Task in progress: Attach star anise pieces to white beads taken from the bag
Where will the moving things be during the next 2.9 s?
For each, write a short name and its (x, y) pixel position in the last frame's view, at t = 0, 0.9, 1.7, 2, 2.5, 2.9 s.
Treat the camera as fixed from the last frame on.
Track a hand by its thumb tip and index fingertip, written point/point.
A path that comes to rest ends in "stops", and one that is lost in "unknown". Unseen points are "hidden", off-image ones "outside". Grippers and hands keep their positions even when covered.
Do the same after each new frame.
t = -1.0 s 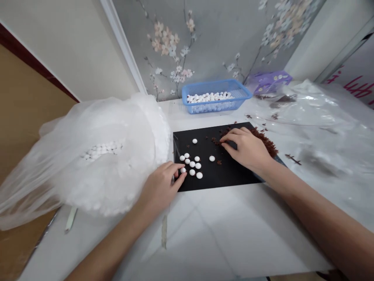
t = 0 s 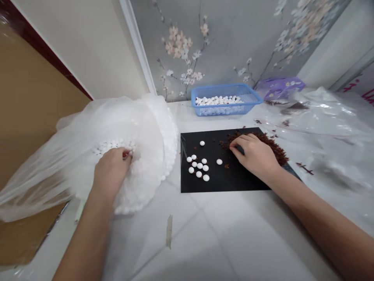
white bead: hidden (179, 168) (202, 179) (202, 178) (202, 177) (200, 174)
brown star anise piece: hidden (222, 147) (211, 156) (205, 165) (202, 171) (200, 170)
right hand: (234, 146)/(233, 150) (225, 148)/(225, 149) (214, 158)/(213, 158) (210, 167)/(208, 169) (207, 174)/(205, 174) (205, 179)/(201, 173)

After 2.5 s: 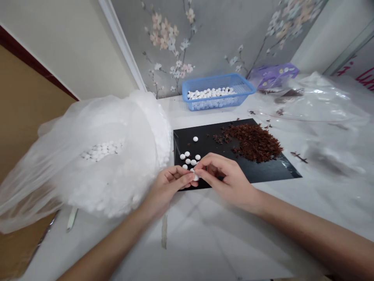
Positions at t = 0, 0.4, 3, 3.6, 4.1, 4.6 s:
white bead: (195, 176) (193, 173) (185, 156) stops
right hand: (199, 172)/(197, 173) (197, 178)/(193, 172) (219, 142)/(214, 140) (219, 142)/(214, 137) (222, 140)/(216, 141) (221, 144)/(216, 143)

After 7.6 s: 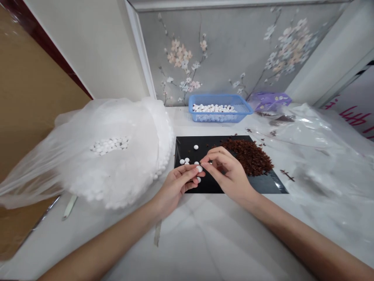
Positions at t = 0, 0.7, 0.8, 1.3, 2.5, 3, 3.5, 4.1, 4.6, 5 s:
white bead: (199, 169) (197, 166) (197, 167) (197, 165) (188, 165) (188, 165) (188, 165) hidden hidden hidden
white bead: hidden hidden hidden hidden hidden hidden (171, 146) (197, 172) (203, 177) (201, 175)
brown star anise piece: hidden hidden hidden hidden hidden hidden (222, 152) (212, 151) (201, 167) (201, 169)
left hand: (199, 169)/(202, 171) (195, 167)/(197, 168) (195, 167)/(197, 168) (195, 166)/(196, 167) (118, 153)/(120, 152) (113, 151)/(114, 151) (169, 152)/(167, 142) (198, 174)/(199, 169) (202, 175)/(206, 178) (199, 172)/(203, 177)
right hand: (205, 164)/(203, 165) (202, 170)/(199, 167) (202, 170)/(198, 167) (204, 167)/(201, 163) (234, 156)/(232, 159) (231, 149)/(229, 151) (225, 154)/(225, 152) (214, 155)/(214, 154) (204, 166)/(207, 170) (205, 168)/(207, 173)

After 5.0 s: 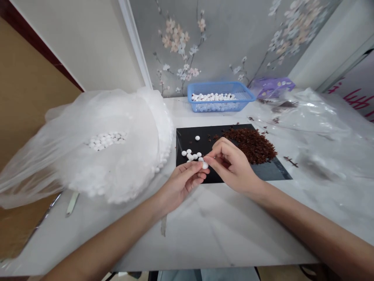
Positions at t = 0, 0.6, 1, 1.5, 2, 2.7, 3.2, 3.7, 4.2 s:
white bead: (205, 165) (201, 162) (201, 163) (203, 163) (201, 165) (191, 162) (193, 168) (195, 171) (195, 171)
brown star anise piece: (204, 159) (201, 159) (201, 160) (202, 160) (200, 161) (193, 160) hidden hidden hidden
left hand: (202, 162)/(206, 167) (198, 162)/(201, 165) (198, 161)/(201, 165) (200, 163)/(202, 161) (198, 163)/(203, 163) (198, 165)/(194, 156) (197, 173)/(195, 170) (192, 168)/(197, 152) (114, 136)/(120, 133)
right hand: (208, 158)/(211, 163) (204, 166)/(205, 162) (204, 166)/(201, 162) (206, 167)/(204, 155) (218, 151)/(213, 147) (224, 143)/(220, 144) (226, 144)/(222, 142) (225, 142)/(223, 142) (223, 143)/(219, 141)

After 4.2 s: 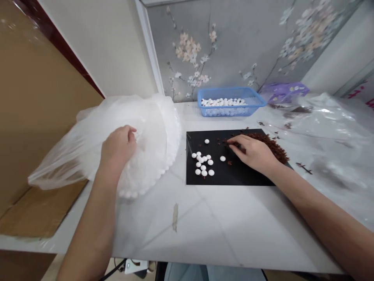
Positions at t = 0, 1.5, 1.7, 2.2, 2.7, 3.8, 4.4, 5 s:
white bead: hidden hidden (222, 148) (211, 153) stops
brown star anise piece: hidden hidden (227, 135) (218, 143) (216, 148) (212, 150) stops
left hand: (133, 136)/(138, 134) (140, 120)/(135, 111) (218, 152)/(218, 141) (213, 155)/(206, 151) (215, 156)/(211, 156) (214, 156)/(211, 154) stops
right hand: (233, 146)/(229, 143) (233, 138)/(223, 132) (231, 137)/(226, 131) (223, 145)/(220, 146) (221, 150)/(220, 153) (216, 158)/(214, 155) (216, 159)/(216, 159) (216, 159)/(217, 155)

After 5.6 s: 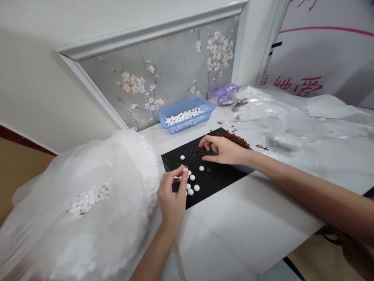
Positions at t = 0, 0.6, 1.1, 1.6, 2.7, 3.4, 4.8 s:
white bead: hidden hidden hidden hidden (181, 191) (194, 182) (192, 180)
brown star anise piece: hidden hidden hidden hidden (200, 155) (195, 165) (191, 177)
left hand: (186, 175)/(184, 169) (180, 174)/(181, 165) (106, 190)/(106, 190) (107, 190)/(104, 190) (181, 175)/(181, 188) (193, 181)/(193, 177) (191, 182)/(192, 180)
right hand: (205, 160)/(202, 150) (206, 159)/(204, 159) (207, 157)/(202, 159) (205, 158)/(202, 161) (203, 157)/(200, 156) (201, 166)/(198, 166) (197, 184)/(194, 180)

